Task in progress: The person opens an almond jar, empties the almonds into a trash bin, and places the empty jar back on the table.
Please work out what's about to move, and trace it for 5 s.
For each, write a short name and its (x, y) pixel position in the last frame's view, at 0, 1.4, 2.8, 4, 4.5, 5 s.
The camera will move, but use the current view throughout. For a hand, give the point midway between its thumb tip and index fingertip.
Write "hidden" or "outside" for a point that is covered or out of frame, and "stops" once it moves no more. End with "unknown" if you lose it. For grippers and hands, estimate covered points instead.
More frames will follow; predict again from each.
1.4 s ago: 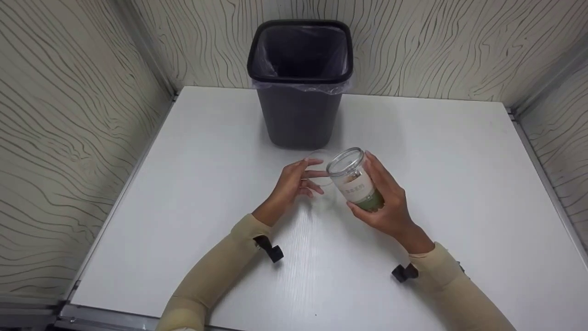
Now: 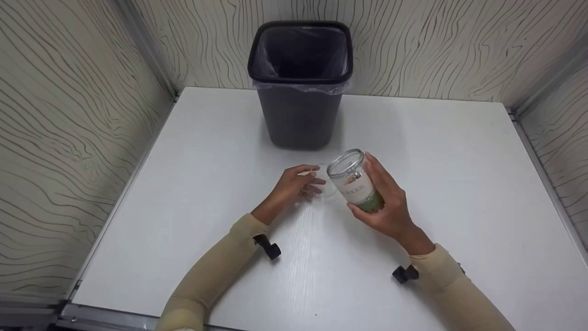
left hand: (325, 179) (324, 187) (320, 185) (311, 173) (293, 154) (278, 141)

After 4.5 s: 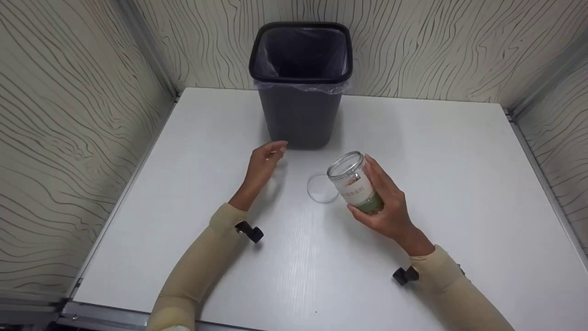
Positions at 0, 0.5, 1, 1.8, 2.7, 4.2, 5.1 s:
clear almond jar with white and green label: (356, 184) (354, 184) (353, 185) (353, 185) (352, 185) (347, 185) (357, 164)
left hand: (293, 153) (279, 140) (255, 114) (246, 80) (258, 61) (268, 61) unknown
right hand: (364, 195) (363, 195) (363, 195) (362, 195) (362, 196) (357, 195) (366, 174)

